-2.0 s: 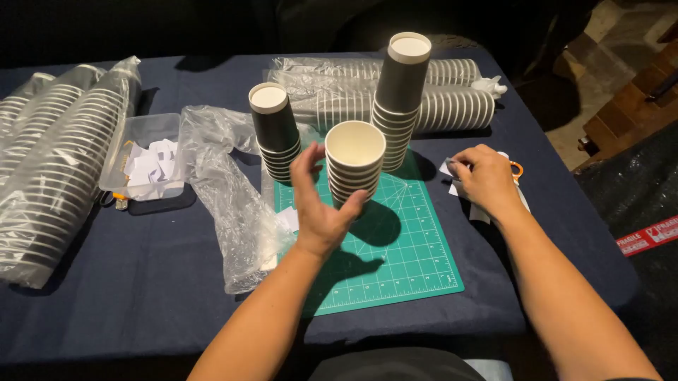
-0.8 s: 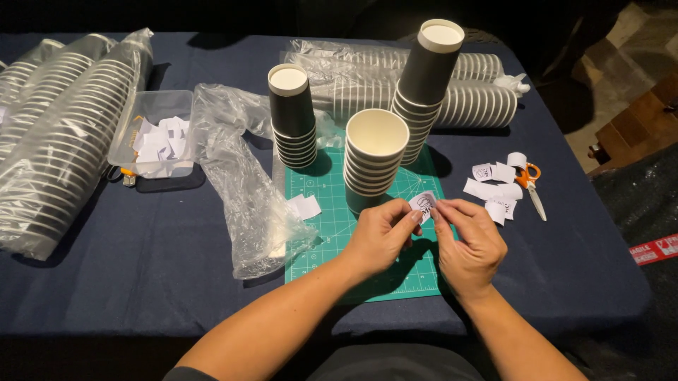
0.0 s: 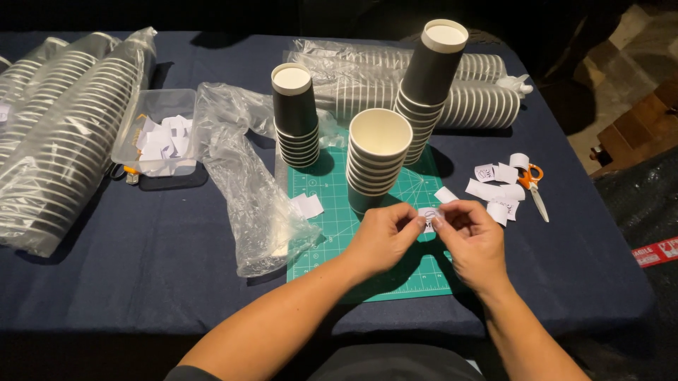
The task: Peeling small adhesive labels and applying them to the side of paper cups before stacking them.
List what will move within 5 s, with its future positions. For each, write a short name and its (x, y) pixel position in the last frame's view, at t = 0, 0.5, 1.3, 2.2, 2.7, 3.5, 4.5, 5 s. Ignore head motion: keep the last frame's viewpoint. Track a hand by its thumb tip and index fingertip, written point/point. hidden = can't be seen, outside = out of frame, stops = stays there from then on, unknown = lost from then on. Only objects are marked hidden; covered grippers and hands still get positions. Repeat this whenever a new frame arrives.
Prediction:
small white logo label: (429, 219) (429, 219) (438, 214) (440, 213) (441, 214) (442, 215) (430, 218) (443, 225)
left hand: (418, 220)/(418, 230) (417, 220)/(421, 226) (426, 226)/(428, 222) (425, 226)/(427, 225) (425, 226)/(429, 224) (427, 227)/(429, 224) (424, 228)/(426, 225) (423, 236)/(424, 236)
right hand: (433, 220)/(441, 205) (420, 233)/(423, 225) (431, 230)/(432, 222) (430, 228)/(429, 221) (432, 227)/(431, 222) (432, 226)/(432, 223) (427, 230)/(428, 225) (462, 218)/(456, 222)

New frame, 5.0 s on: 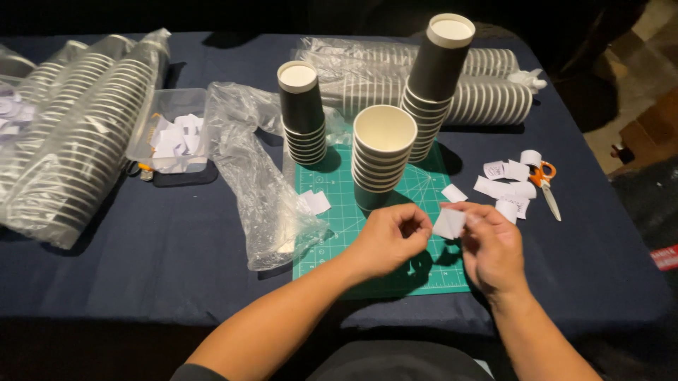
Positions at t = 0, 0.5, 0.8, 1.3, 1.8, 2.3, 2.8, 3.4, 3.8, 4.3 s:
stack of black paper cups: (381, 157) (381, 157) (381, 157) (381, 157) (381, 157) (374, 134) (392, 150) (386, 144) (395, 140) (381, 138)
black paper cup: (373, 198) (373, 198) (373, 198) (373, 198) (373, 198) (379, 178) (396, 196) (381, 189) (394, 187) (386, 182)
small white logo label: (449, 222) (459, 202) (433, 215) (405, 243) (459, 199) (470, 190) (488, 162) (461, 163) (471, 154) (432, 180)
left hand: (427, 233)/(428, 234) (293, 192)/(290, 190) (375, 218)/(372, 217) (402, 243)/(399, 247) (386, 202)/(331, 155) (367, 147)/(389, 157) (382, 168)/(395, 160) (392, 176)/(381, 154) (371, 161)/(386, 160) (380, 156)/(381, 159)
right hand: (468, 216)/(462, 219) (479, 207)/(476, 208) (446, 220)/(446, 221) (416, 245)/(415, 234) (461, 219)/(466, 208) (470, 221)/(482, 201) (420, 222)/(490, 177) (393, 220)/(459, 180) (388, 210)/(468, 171) (441, 193)/(445, 184)

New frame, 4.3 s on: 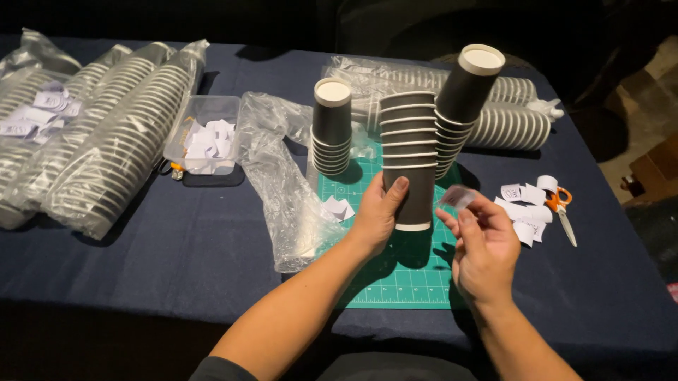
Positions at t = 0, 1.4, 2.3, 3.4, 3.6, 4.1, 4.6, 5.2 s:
stack of black paper cups: (409, 155) (418, 165) (425, 169) (539, 169) (557, 196) (423, 225) (403, 171) (404, 173)
black paper cup: (411, 197) (414, 209) (415, 214) (439, 251) (411, 199) (424, 170) (409, 149) (409, 149)
black paper cup: hidden hidden hidden (500, 200) (526, 239) (423, 269) (410, 242) (395, 210)
small white logo label: (457, 198) (427, 211) (425, 213) (440, 267) (422, 201) hidden hidden hidden
left hand: (408, 172)/(407, 175) (410, 181)/(419, 183) (414, 186)/(417, 186) (446, 260)/(456, 238) (421, 194)/(412, 179) (416, 185)/(421, 171) (425, 197)/(383, 147) (451, 241)/(447, 240)
right hand: (465, 211)/(469, 202) (429, 209)/(439, 210) (410, 203)/(422, 183) (549, 180)/(497, 159) (583, 209)/(512, 189) (407, 243)/(426, 208) (486, 230)/(462, 202) (472, 215)/(469, 204)

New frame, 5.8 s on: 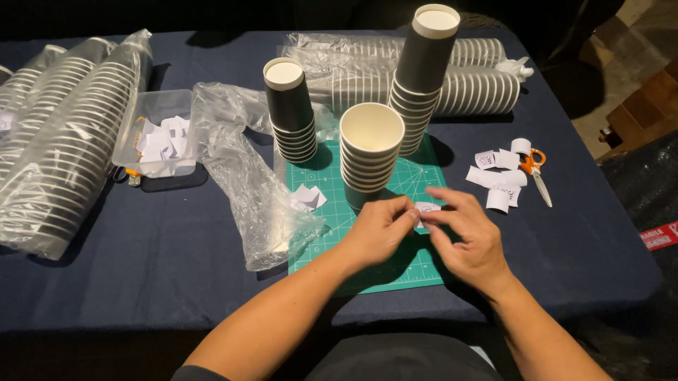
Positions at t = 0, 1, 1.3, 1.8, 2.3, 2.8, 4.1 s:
small white logo label: (427, 213) (437, 207) (437, 207) (436, 207) (437, 207) (438, 207) (458, 194)
left hand: (415, 212)/(414, 221) (424, 220)/(427, 215) (424, 221)/(426, 216) (421, 223)/(423, 218) (420, 220)/(424, 216) (421, 219)/(426, 214) (289, 197)/(279, 193)
right hand: (426, 222)/(421, 214) (428, 224)/(429, 214) (427, 223)/(426, 214) (426, 223)/(424, 215) (427, 222)/(426, 214) (426, 223)/(427, 214) (472, 196)/(469, 197)

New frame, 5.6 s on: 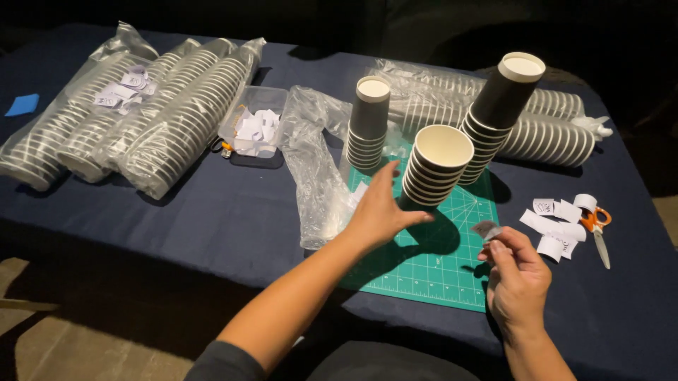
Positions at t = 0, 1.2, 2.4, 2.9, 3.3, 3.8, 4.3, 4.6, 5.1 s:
stack of black paper cups: (433, 171) (440, 156) (450, 158) (453, 162) (450, 160) (452, 163) (484, 186) (572, 177) (449, 241)
black paper cup: (443, 148) (452, 108) (466, 109) (470, 113) (464, 109) (468, 113) (510, 152) (636, 144) (447, 197)
black paper cup: (416, 205) (432, 192) (437, 197) (439, 203) (440, 199) (438, 203) (451, 221) (455, 225) (405, 160)
small white logo label: (486, 230) (447, 201) (442, 200) (447, 202) (447, 198) (442, 203) (432, 187) (426, 178) (416, 163)
left hand: (432, 220)/(396, 160) (436, 164)/(434, 173) (432, 162)/(443, 175) (444, 171)/(446, 173) (435, 163)/(445, 173) (434, 169)/(444, 179) (474, 232)/(461, 199) (470, 249)/(466, 217) (410, 151)/(405, 142)
right hand: (496, 244)/(496, 233) (452, 196)/(456, 197) (452, 189)/(480, 180) (437, 188)/(463, 171) (429, 203)/(456, 169) (445, 196)/(458, 173) (463, 197)/(477, 170) (587, 185)/(545, 162) (438, 260)/(439, 214)

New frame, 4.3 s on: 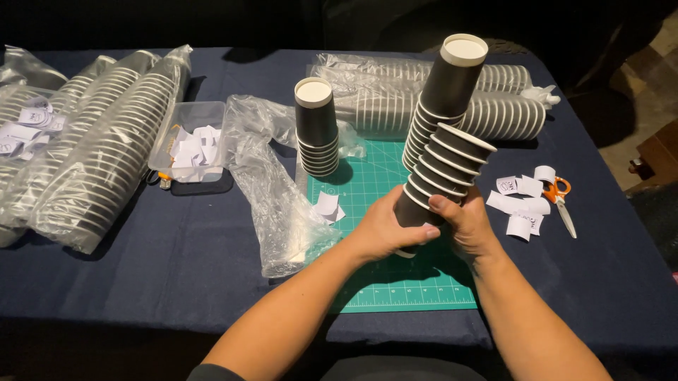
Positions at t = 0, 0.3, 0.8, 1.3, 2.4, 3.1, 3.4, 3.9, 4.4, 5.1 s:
stack of black paper cups: (443, 182) (527, 162) (416, 249) (403, 207) (387, 158) stops
black paper cup: (463, 145) (585, 123) (404, 206) hidden hidden hidden hidden hidden hidden hidden
black paper cup: (415, 224) (420, 231) (358, 167) (391, 159) (391, 133) stops
small white logo label: (390, 193) (383, 184) (370, 170) (387, 179) hidden hidden hidden hidden hidden hidden
small white logo label: (518, 228) (518, 228) (518, 228) (518, 228) (482, 208) (428, 213) (428, 212) (431, 216) (430, 211) (438, 214)
left hand: (439, 236)/(422, 200) (437, 258)/(429, 220) (360, 159)/(354, 148) (389, 199)/(378, 155) (403, 184)/(352, 137) (417, 216)/(415, 224) (415, 204)/(413, 204) (429, 219)/(425, 213) (431, 221)/(429, 213) (420, 223)/(415, 226)
right hand: (423, 199)/(434, 166) (543, 171)/(499, 150) (407, 274)/(402, 221) (395, 245)/(422, 179) (487, 206)/(489, 192) (434, 208)/(434, 200) (433, 218)/(433, 207) (435, 209)/(433, 212) (435, 214)/(433, 211) (443, 203)/(443, 195)

